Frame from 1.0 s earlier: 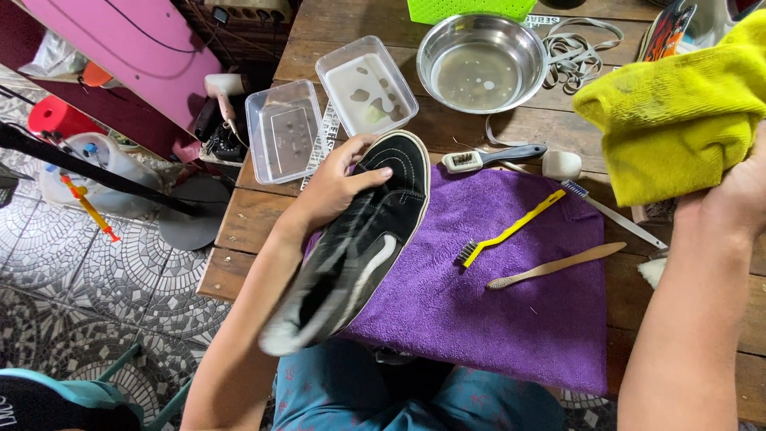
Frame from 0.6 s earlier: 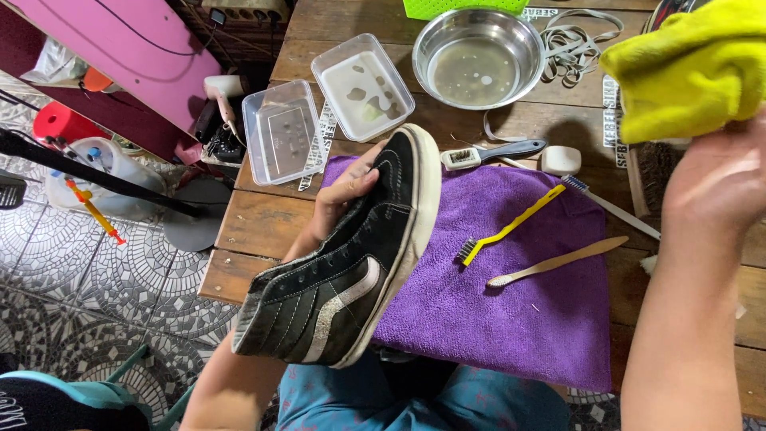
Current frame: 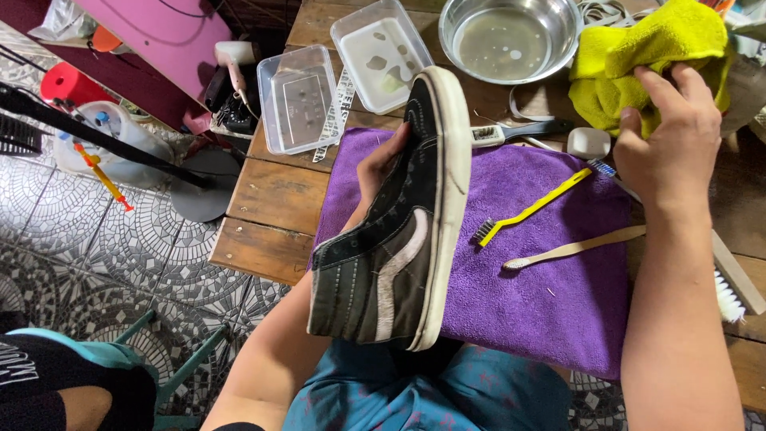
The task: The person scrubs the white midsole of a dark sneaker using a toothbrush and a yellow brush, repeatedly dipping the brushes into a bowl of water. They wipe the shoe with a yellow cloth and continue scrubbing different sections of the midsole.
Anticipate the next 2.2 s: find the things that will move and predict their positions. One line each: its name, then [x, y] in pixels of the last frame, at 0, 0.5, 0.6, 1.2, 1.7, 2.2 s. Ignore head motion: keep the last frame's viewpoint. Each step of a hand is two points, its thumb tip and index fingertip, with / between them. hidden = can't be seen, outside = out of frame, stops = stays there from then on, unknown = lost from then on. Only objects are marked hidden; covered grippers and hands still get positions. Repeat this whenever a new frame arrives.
dark high-top sneaker: [401, 221] [413, 212] [414, 211] [408, 212] [361, 208] [355, 147]
yellow cloth: [646, 62] [632, 87] stops
left hand: [404, 129]/[422, 126] [399, 138]/[415, 128] [396, 139]/[412, 129] [366, 125]/[381, 120] [311, 139]/[284, 115] [372, 157]/[319, 113]
right hand: [631, 117]/[639, 70] [697, 123]/[668, 120] [690, 125]/[660, 126] [617, 152]/[582, 153] [526, 223]/[524, 209] [524, 221]/[528, 208]

